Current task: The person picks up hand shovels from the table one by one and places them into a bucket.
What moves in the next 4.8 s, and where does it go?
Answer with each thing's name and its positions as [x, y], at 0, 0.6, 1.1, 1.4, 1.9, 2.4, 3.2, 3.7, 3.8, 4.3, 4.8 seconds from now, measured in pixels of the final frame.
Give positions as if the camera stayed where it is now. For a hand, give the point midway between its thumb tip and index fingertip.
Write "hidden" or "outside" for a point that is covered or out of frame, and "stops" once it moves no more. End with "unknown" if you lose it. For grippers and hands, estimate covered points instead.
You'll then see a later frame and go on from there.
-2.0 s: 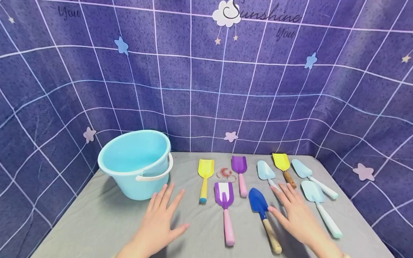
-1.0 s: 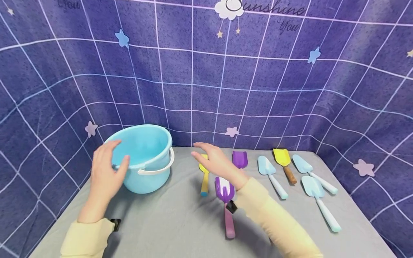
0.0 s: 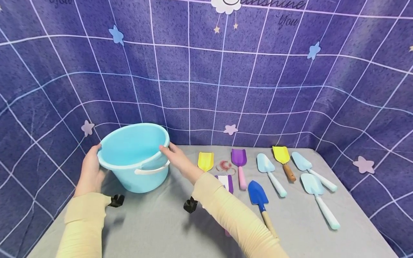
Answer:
light blue plastic bucket: [136, 158] [139, 160] [145, 166] [148, 173] [154, 179] stops
yellow shovel with blue-tipped handle: [205, 168] [205, 168] [205, 168] [205, 168] [205, 168] [205, 168] [204, 170] [206, 170] [207, 169] [214, 160] [219, 145]
left hand: [99, 141] [101, 145] [104, 152] [107, 160] [114, 170] [116, 162] stops
right hand: [158, 143] [162, 145] [171, 152] [175, 159] [183, 164] [196, 166] [196, 183] [200, 181] [202, 179] [214, 165] [218, 145]

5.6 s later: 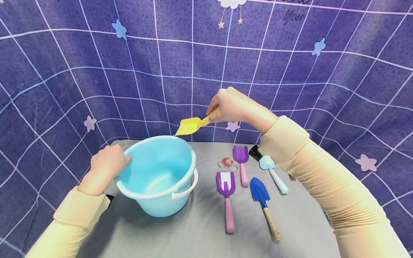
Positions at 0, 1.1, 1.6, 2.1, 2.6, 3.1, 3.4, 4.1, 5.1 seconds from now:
yellow shovel with blue-tipped handle: [202, 122] [178, 149] [169, 161] [166, 175] [166, 179] [168, 183] stops
right hand: [205, 118] [178, 145] [168, 157] [164, 172] [163, 176] [168, 180] [171, 179] [163, 170] [204, 160]

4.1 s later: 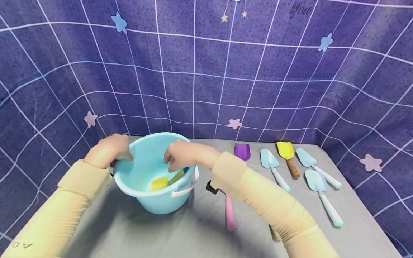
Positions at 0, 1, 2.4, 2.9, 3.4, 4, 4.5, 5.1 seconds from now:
purple shovel with pink handle: [228, 199] [228, 199] [227, 196] [227, 196] [234, 193] [242, 182] [240, 169] [231, 144]
right hand: [163, 168] [205, 158] [226, 214] [226, 213] [237, 206] [248, 186] [250, 169] [243, 141]

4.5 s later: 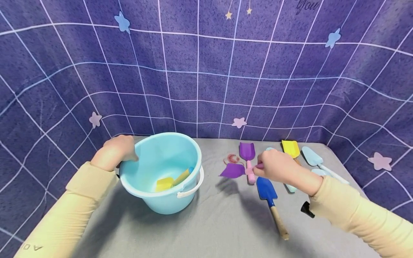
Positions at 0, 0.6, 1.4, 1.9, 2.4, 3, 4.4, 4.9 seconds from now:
purple shovel with pink handle: [248, 171] [240, 146] [209, 125] [192, 131] [181, 146] [170, 164] [172, 177] [173, 176]
right hand: [256, 169] [249, 141] [218, 119] [201, 124] [185, 139] [171, 156] [171, 172] [172, 173]

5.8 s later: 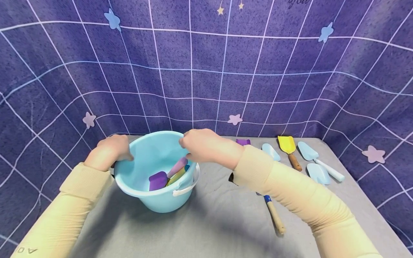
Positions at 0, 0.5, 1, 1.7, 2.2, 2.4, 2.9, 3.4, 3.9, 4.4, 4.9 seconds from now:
purple shovel with pink handle: [244, 143] [244, 143] [244, 143] [244, 143] [243, 158] [243, 158] [244, 158] [246, 158] [252, 155] [254, 153] [255, 139]
right hand: [182, 153] [210, 142] [233, 141] [244, 160] [243, 168] [241, 168] [240, 166] [245, 164] [250, 157] [253, 153] [252, 140]

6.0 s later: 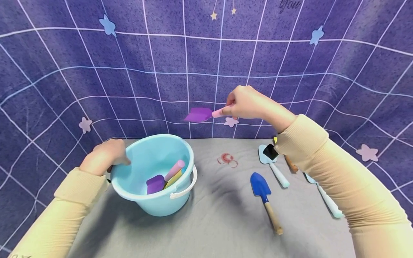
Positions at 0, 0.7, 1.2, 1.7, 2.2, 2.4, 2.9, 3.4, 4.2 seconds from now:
purple shovel with pink handle: [214, 114] [185, 135] [170, 155] [167, 171] [166, 181] [165, 184] stops
right hand: [219, 116] [189, 133] [174, 152] [169, 169] [165, 180] [164, 182] [162, 185] [162, 185] [167, 167]

